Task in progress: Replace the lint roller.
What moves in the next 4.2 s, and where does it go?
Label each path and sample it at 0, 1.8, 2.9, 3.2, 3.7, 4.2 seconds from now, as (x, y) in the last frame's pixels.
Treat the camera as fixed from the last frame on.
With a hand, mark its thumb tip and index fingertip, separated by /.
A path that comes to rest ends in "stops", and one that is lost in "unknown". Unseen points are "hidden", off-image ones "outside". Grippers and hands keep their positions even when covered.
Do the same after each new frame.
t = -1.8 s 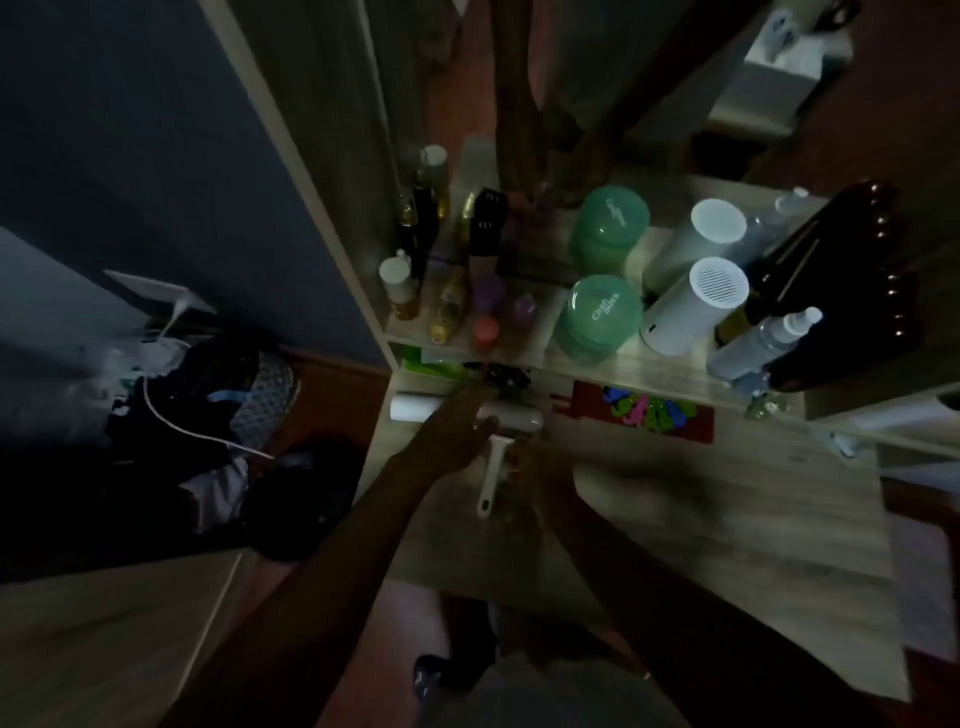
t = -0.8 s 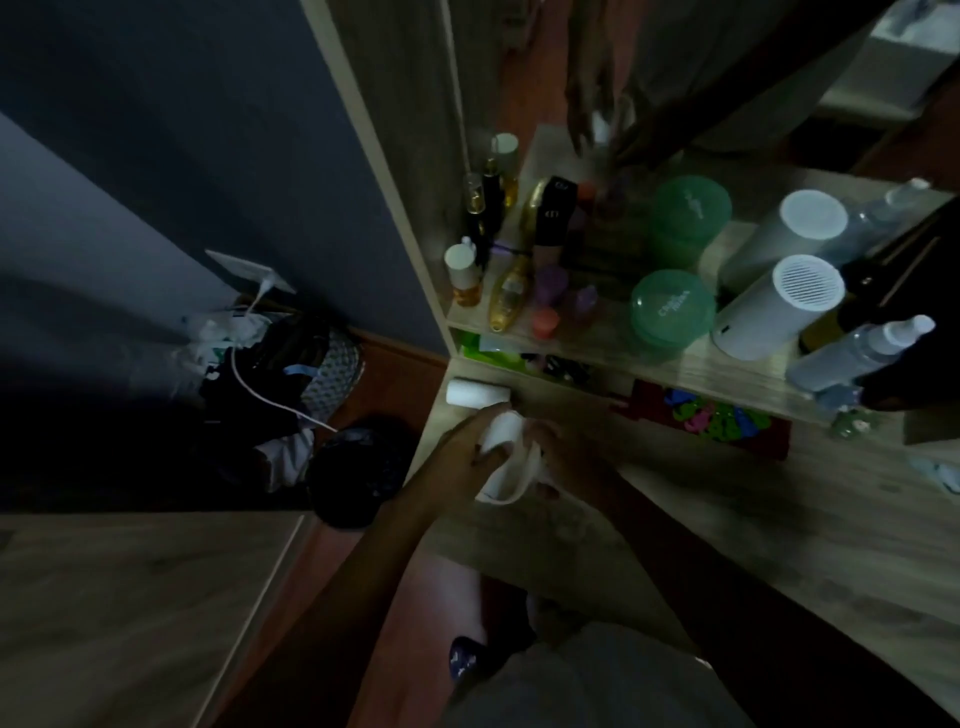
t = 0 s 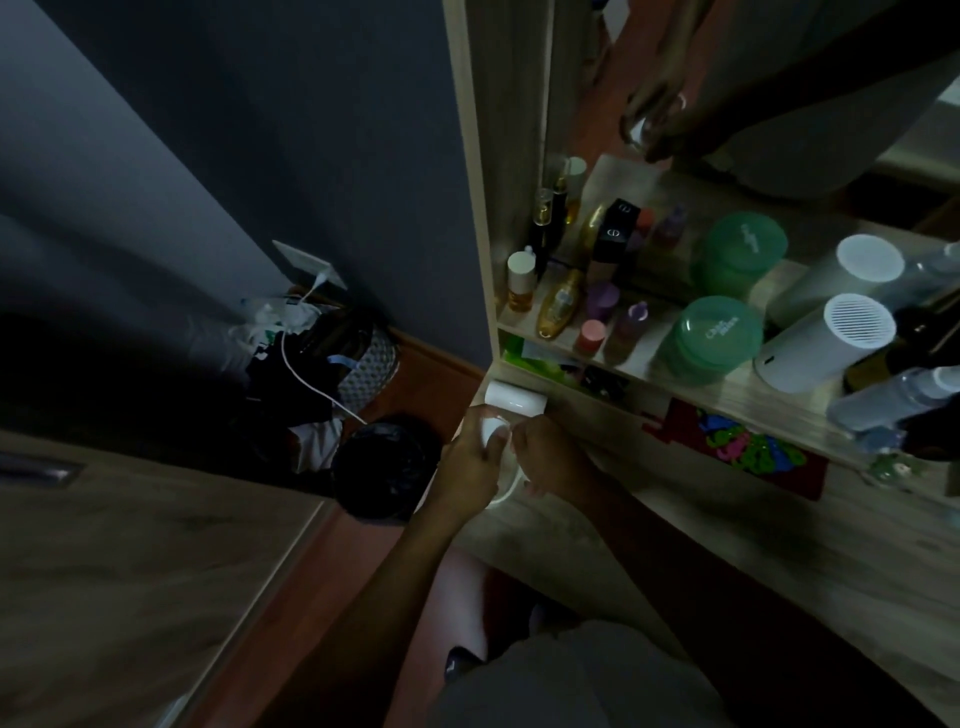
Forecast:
white lint roller handle: (516, 477) (622, 454) (646, 441) stops
thin used lint roll: (494, 443) (534, 427) (537, 451) (527, 455) (495, 437) (490, 416)
round white end cap: hidden hidden (553, 417) (556, 418) (542, 436) hidden
left hand: (508, 426)/(500, 413) (548, 408)/(538, 400) (558, 421)/(547, 407) (539, 422)/(534, 408) (494, 403)/(494, 402) (476, 392)/(468, 395)
right hand: (523, 517)/(530, 447) (607, 435)/(606, 442) (560, 422)/(551, 423) (568, 420)/(564, 430) (556, 446)/(550, 443) (513, 440)/(525, 426)

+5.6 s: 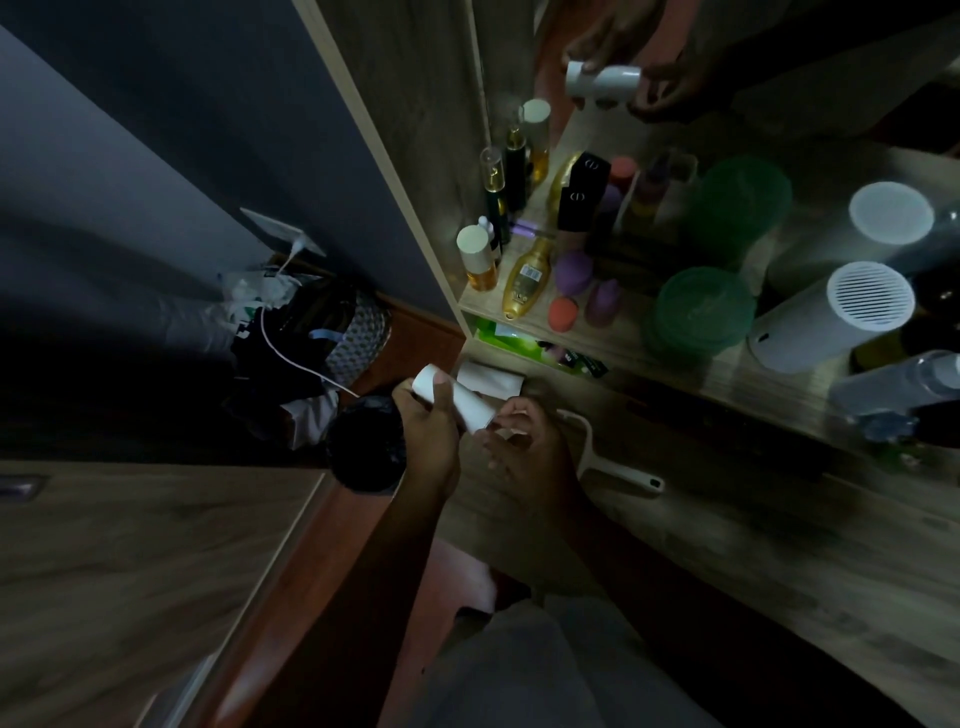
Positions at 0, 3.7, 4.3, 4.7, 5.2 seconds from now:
thin used lint roll: (454, 398) (373, 451) (405, 450) stops
thick white lint roll refill: (490, 380) (490, 380) (490, 380) (499, 386) (477, 402)
round white end cap: (492, 425) (374, 444) (556, 435) stops
left hand: (439, 376)/(431, 379) (332, 470)/(333, 464) (399, 439)/(396, 423) (488, 427)/(488, 378) (475, 417)/(474, 383)
right hand: (483, 435)/(495, 416) (345, 453)/(351, 445) (418, 432)/(417, 419) (539, 438)/(538, 434) (525, 429)/(532, 416)

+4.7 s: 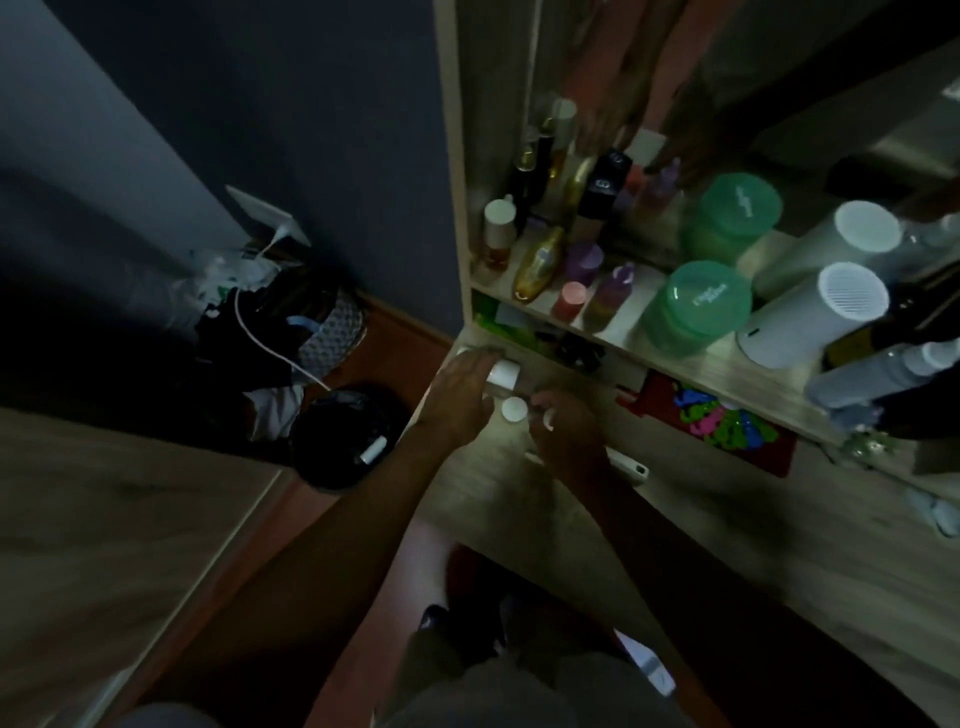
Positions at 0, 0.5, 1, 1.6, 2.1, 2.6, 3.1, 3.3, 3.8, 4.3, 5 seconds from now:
thick white lint roll refill: (495, 371) (471, 387) (470, 408) (482, 408) (488, 410) (485, 405) (487, 404) (477, 401) (461, 395) (467, 398) (482, 399)
round white end cap: (514, 408) (514, 409) (512, 408) (510, 389) (507, 388) (500, 388) (480, 369) (463, 368) (436, 373) (440, 384) (452, 389)
round white end cap: (549, 419) (549, 419) (549, 419) (549, 419) (549, 419) (549, 419) (549, 419) (549, 419) (547, 420) (530, 420) (512, 404)
left hand: (487, 404)/(490, 357) (469, 399)/(470, 366) (478, 424)/(469, 390) (488, 430)/(479, 393) (496, 433)/(488, 392) (500, 426)/(488, 382) (508, 402)/(487, 364) (495, 394)/(470, 365) (468, 382)/(443, 370) (468, 377)/(455, 380) (473, 377)/(476, 384)
right hand: (536, 418)/(534, 416) (518, 414)/(524, 403) (516, 418)/(521, 400) (512, 398)/(510, 380) (512, 403)/(507, 380) (513, 402)/(511, 385) (540, 379)/(534, 378) (552, 408)/(545, 399) (546, 409)/(548, 398) (540, 415)/(539, 401) (520, 403)/(525, 385)

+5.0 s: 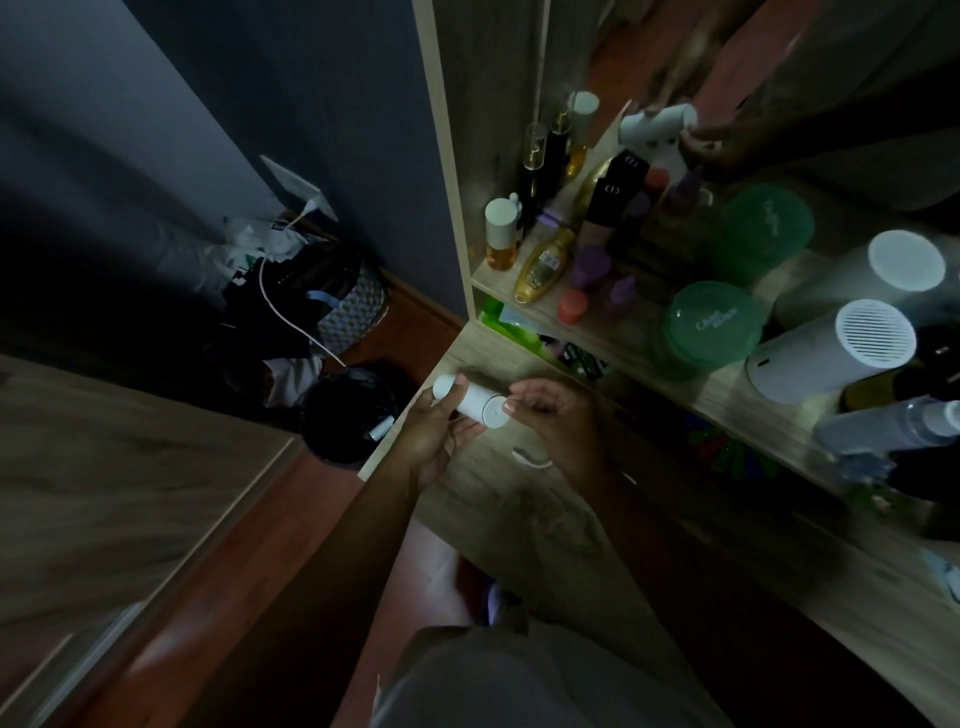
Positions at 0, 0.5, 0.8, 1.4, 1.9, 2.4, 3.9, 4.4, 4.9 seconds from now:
white lint roller handle: (540, 464) (540, 464) (540, 464) (573, 439) (505, 429) (462, 417) (481, 416) (442, 419) (354, 430)
thick white lint roll refill: (471, 401) (469, 403) (471, 400) (467, 393) (422, 407) (398, 419) (433, 422) (392, 421) (305, 431)
round white end cap: (442, 387) (443, 381) (445, 377) (449, 360) (405, 368) (379, 376) (425, 364) (384, 356) hidden
round white end cap: (497, 411) (497, 426) (498, 424) (485, 428) (435, 450) (413, 469) hidden hidden hidden
left hand: (464, 379)/(469, 384) (470, 388)/(463, 379) (473, 388)/(464, 375) (478, 388)/(449, 353) (433, 400)/(410, 362) (400, 408)/(401, 382) (445, 423)/(409, 338) (403, 424)/(368, 322) (318, 431)/(262, 328)
right hand: (506, 411)/(513, 394) (506, 422)/(516, 404) (508, 422)/(516, 407) (568, 440)/(583, 434) (498, 419)/(517, 447) (457, 393)/(489, 415) (470, 368)/(489, 402) (437, 369)/(463, 404) (346, 377)/(383, 408)

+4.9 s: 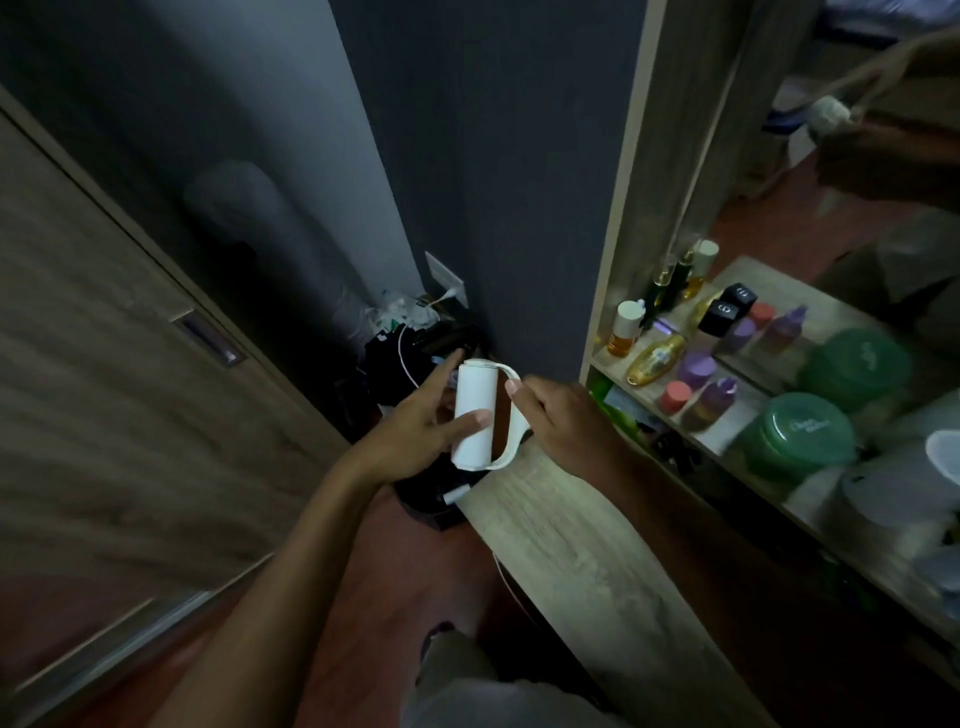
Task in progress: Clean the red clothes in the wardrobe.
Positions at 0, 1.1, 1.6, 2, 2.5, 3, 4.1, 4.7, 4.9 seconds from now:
white lint roller handle: (519, 416) (247, 305) (217, 301) (193, 308) (63, 318) outside outside outside outside
thick white lint roll refill: (475, 416) (219, 286) (192, 281) (165, 290) (25, 300) outside outside outside outside
wooden sliding wardrobe door: (127, 398) outside outside outside outside outside outside outside outside
left hand: (492, 412)/(464, 344) (158, 311)/(163, 333) (188, 324)/(178, 335) (162, 338)/(151, 355) outside outside outside outside outside
right hand: (513, 385)/(529, 416) (253, 287)/(262, 318) (222, 285)/(224, 310) (201, 291)/(203, 321) (55, 315)/(81, 335) outside outside outside outside

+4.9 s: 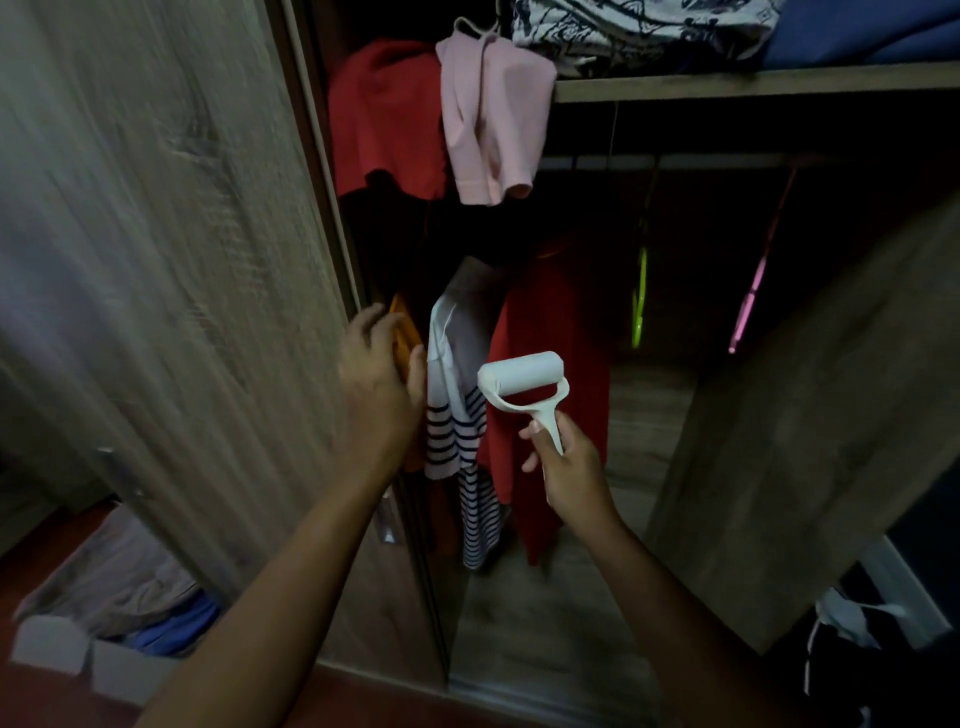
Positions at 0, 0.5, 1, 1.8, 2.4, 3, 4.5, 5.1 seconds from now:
white lint roller handle: (543, 411) (581, 380) (551, 329) (552, 327) (513, 477) (569, 320) (570, 329) (541, 427)
thick white lint roll refill: (522, 374) (554, 356) (528, 295) (527, 298) (483, 466) (552, 290) (557, 304) (512, 411)
red shirt on a hanger: (555, 398) (544, 390) (527, 396) (516, 401) (512, 391) (515, 398) (522, 391) (519, 377)
left hand: (416, 347)/(394, 317) (509, 370)/(502, 380) (485, 363)/(489, 361) (469, 353)/(473, 349) (463, 349)/(475, 360) (472, 355)/(482, 369) (493, 355)/(505, 367) (484, 358)/(490, 372)
right hand: (537, 423)/(526, 434) (591, 389)/(570, 397) (555, 349)/(543, 362) (551, 357)/(547, 370) (530, 493)/(520, 498) (566, 345)/(552, 348) (571, 345)/(556, 358) (552, 434)/(543, 453)

